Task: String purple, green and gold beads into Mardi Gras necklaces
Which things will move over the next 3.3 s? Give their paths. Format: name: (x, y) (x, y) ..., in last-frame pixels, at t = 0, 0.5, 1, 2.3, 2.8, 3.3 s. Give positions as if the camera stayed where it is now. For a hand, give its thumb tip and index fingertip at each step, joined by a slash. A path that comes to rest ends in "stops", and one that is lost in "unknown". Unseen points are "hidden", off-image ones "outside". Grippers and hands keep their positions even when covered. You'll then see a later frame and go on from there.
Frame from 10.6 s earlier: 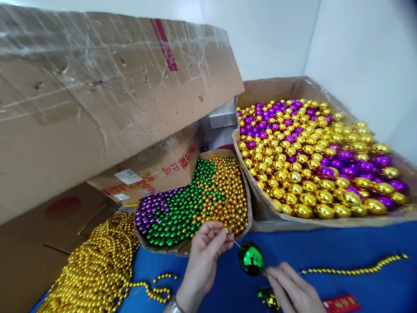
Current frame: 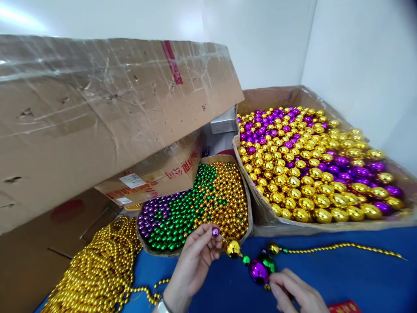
long beading needle: hidden hidden (242, 260) outside outside hidden
large purple bead: hidden hidden (259, 275) hidden (237, 258) (237, 258)
small purple bead: (216, 231) (215, 233) (222, 243) hidden hidden hidden
left hand: (213, 230)/(216, 229) (212, 232)/(218, 230) (220, 239)/(225, 238) outside/(272, 300) outside (252, 299)/(251, 281)

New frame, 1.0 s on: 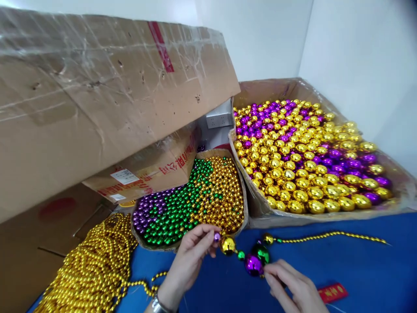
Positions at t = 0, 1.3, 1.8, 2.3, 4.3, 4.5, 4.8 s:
long beading needle: (237, 252) outside outside hidden (285, 283) (272, 291) outside
large purple bead: (253, 265) hidden (233, 250) stops
large gold bead: (228, 246) hidden hidden hidden (229, 275) stops
small purple bead: (217, 237) hidden hidden hidden (239, 296) stops
small green bead: (241, 256) hidden hidden hidden (226, 263) stops
left hand: (215, 233)/(220, 231) (261, 309)/(266, 288) (264, 311)/(263, 303) (247, 288)/(246, 271) unknown
right hand: (268, 278)/(262, 280) (285, 303)/outside unknown

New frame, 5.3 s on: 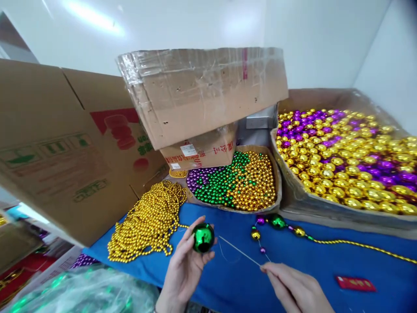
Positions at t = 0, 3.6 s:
long beading needle: (241, 252) (266, 264)
large green bead: (203, 237) (255, 248)
left hand: (196, 236)/(202, 219) (262, 253)/(254, 231)
right hand: (270, 283)/(260, 273) (278, 277)/(270, 282)

